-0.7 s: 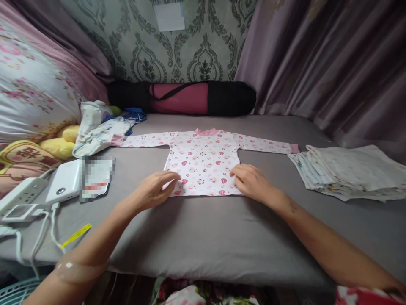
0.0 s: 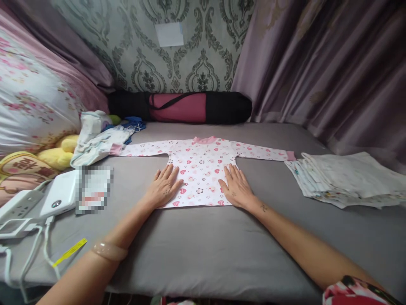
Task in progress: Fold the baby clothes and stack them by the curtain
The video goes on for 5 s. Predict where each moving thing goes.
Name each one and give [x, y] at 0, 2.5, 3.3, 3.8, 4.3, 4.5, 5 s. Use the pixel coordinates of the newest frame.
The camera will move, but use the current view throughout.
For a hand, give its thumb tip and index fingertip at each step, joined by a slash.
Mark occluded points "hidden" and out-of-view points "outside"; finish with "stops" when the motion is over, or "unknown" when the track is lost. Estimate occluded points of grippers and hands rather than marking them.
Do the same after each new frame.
white and pink long-sleeved baby shirt: [202, 169] hidden [205, 169] [211, 164] [205, 167] [204, 168] [200, 171]
left hand: [182, 181]/[178, 168] [234, 149]/[234, 148] [244, 156]/[238, 144] [244, 156]/[238, 144] [203, 138]/[203, 140] [198, 134]/[199, 138] [186, 132]/[197, 138]

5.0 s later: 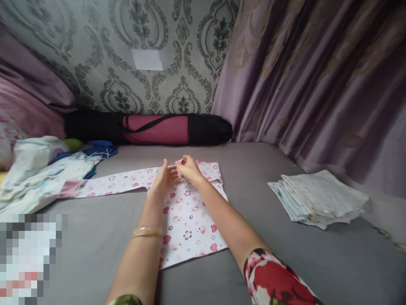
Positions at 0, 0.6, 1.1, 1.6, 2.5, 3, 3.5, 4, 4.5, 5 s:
left hand: [168, 159]/[180, 165] [175, 171]/[172, 169] [171, 170]/[169, 173] [170, 168]/[165, 163] [165, 171]/[164, 166] [152, 162]/[151, 159] [144, 157]/[144, 156] [152, 159]/[151, 158] [160, 162]/[162, 161] [175, 169]/[178, 165]
right hand: [175, 163]/[181, 156] [205, 162]/[206, 160] [204, 167]/[212, 162] unknown

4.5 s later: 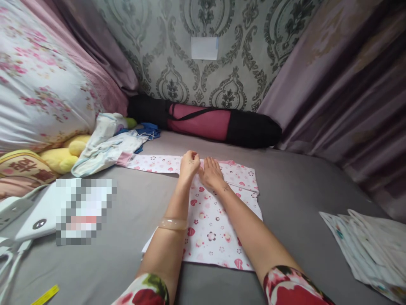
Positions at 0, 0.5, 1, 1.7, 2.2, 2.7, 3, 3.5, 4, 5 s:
left hand: [196, 155]/[197, 154] [207, 165]/[211, 161] [213, 169]/[210, 162] [212, 169]/[210, 163] [212, 171]/[207, 169] [208, 164]/[207, 171] [190, 153]/[192, 158] [154, 165]/[155, 167] [114, 160]/[114, 158] [124, 150]/[121, 151]
right hand: [199, 168]/[205, 159] [222, 166]/[229, 159] [235, 167]/[240, 161] [238, 206]/[242, 190] [248, 225]/[251, 205] [264, 304]/[250, 260] outside/[252, 274] [165, 234]/[171, 207] [189, 180]/[195, 168] [183, 169]/[189, 161]

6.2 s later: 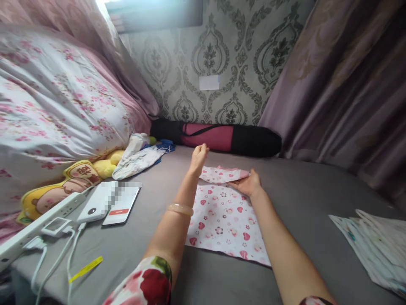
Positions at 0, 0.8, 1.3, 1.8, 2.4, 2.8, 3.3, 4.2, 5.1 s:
right hand: [251, 168]/[234, 168] [246, 177]/[244, 173] [246, 175]/[246, 170] [223, 180]/[222, 173] [233, 179]/[239, 172] [243, 179]/[250, 175] [256, 168]/[251, 170] [221, 177]/[223, 170] [196, 174]/[199, 168]

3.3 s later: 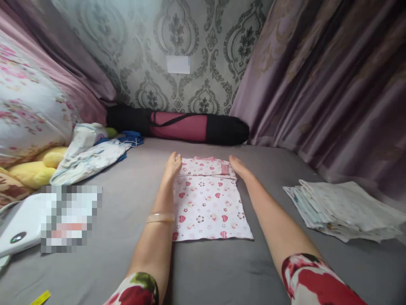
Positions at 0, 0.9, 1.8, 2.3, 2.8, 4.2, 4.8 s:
left hand: [179, 155]/[178, 152] [163, 148]/[162, 144] [167, 150]/[166, 148] [176, 158]/[177, 156] [182, 165]/[182, 162] [176, 161]/[173, 162] [162, 244]/[166, 237]
right hand: [229, 154]/[225, 156] [198, 167]/[199, 159] [171, 167]/[173, 159] [181, 160]/[182, 153] [188, 160]/[189, 157] [250, 260]/[236, 236] [252, 239]/[242, 242]

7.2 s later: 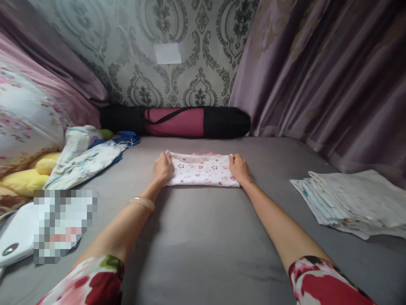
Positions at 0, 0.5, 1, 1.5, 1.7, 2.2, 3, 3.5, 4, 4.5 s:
left hand: [169, 155]/[169, 159] [169, 156]/[168, 161] [169, 155]/[167, 162] [169, 173]/[163, 171] [167, 180]/[165, 171] [177, 172]/[177, 166] [197, 181]/[196, 170] [195, 169]/[195, 160] [193, 166]/[189, 159] [188, 167]/[184, 162]
right hand: [231, 156]/[232, 159] [230, 158]/[232, 162] [230, 157]/[232, 161] [235, 171]/[238, 169] [235, 177]/[237, 173] [222, 168]/[222, 162] [199, 177]/[197, 167] [198, 169]/[196, 160] [203, 165]/[203, 157] [211, 164]/[211, 157]

